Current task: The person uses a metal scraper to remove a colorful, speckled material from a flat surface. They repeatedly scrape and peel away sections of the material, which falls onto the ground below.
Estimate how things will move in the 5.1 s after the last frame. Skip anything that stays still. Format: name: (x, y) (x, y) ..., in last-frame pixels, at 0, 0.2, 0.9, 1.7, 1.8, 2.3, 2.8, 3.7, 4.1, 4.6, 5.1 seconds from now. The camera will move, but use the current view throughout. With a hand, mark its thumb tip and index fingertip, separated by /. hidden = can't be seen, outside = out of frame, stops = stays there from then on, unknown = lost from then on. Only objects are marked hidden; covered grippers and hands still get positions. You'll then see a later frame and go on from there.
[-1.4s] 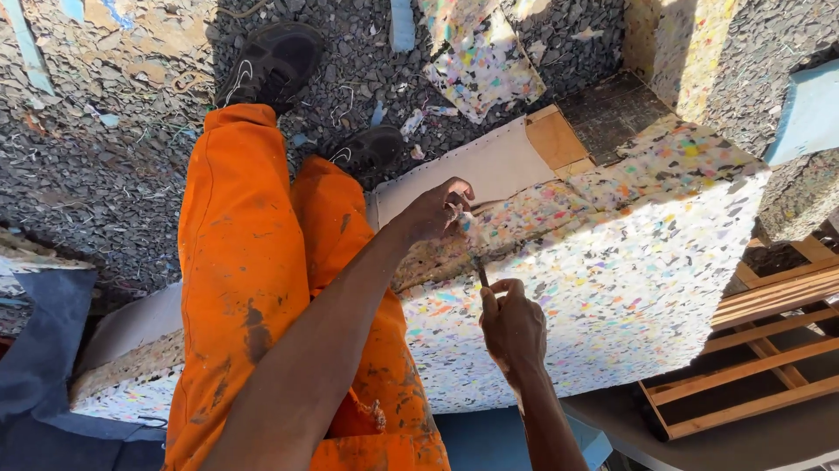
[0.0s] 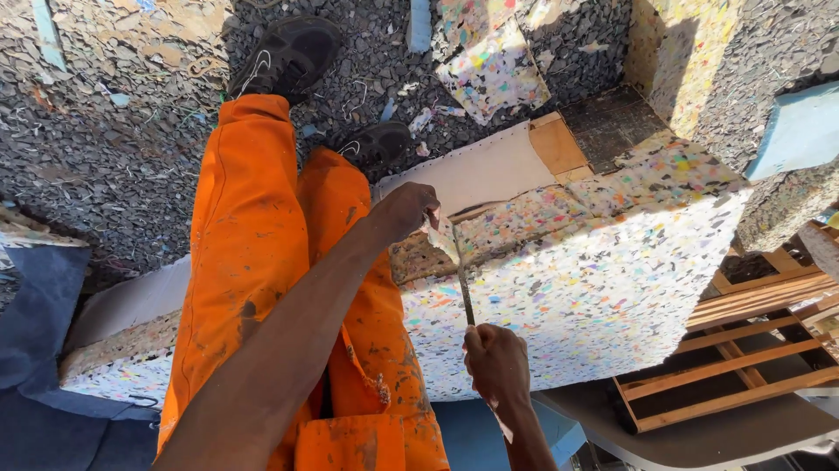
long thin metal blade: (465, 290) (458, 247) (455, 284) (440, 246) (447, 276) (438, 289) (436, 293) (421, 304) (407, 311) (481, 268) (602, 315)
small speckled foam piece: (443, 238) (442, 248) (433, 243) (418, 252) (416, 245) (403, 249) (395, 243) (389, 246) (380, 244) outside outside
left hand: (432, 216)/(440, 229) (430, 220)/(437, 232) (399, 222)/(417, 232) (390, 228)/(402, 238) (384, 222)/(397, 233) (368, 221)/(387, 233) (363, 218)/(372, 228) (346, 220)/(356, 233) (342, 216)/(352, 221) (288, 135)/(303, 105) (519, 230)/(509, 196)
right hand: (471, 330)/(464, 360) (471, 299)/(465, 320) (458, 325)/(455, 357) (454, 298)/(447, 316) (454, 326)/(445, 345) (446, 334)/(446, 369) (442, 346)/(434, 374) (415, 355)/(416, 390) (388, 365)/(378, 390) (434, 323)/(412, 336) (537, 345)/(522, 335)

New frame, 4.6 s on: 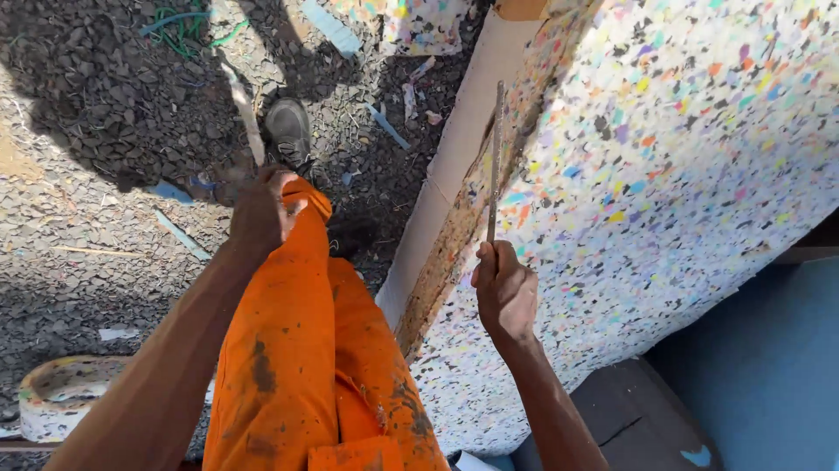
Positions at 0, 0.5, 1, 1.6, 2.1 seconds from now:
long thin metal blade: (496, 164) (658, 97) outside outside (551, 51)
small speckled foam piece: (245, 115) (209, 65) (220, 64) stops
left hand: (306, 195)/(300, 169) (513, 104)/(499, 88) (521, 89)/(509, 72) (494, 76)/(487, 68) (508, 92)/(512, 99)
right hand: (494, 240)/(487, 265) (608, 184)/(592, 188) (582, 43)/(578, 55) (582, 40)/(574, 57) (519, 133)/(508, 151)

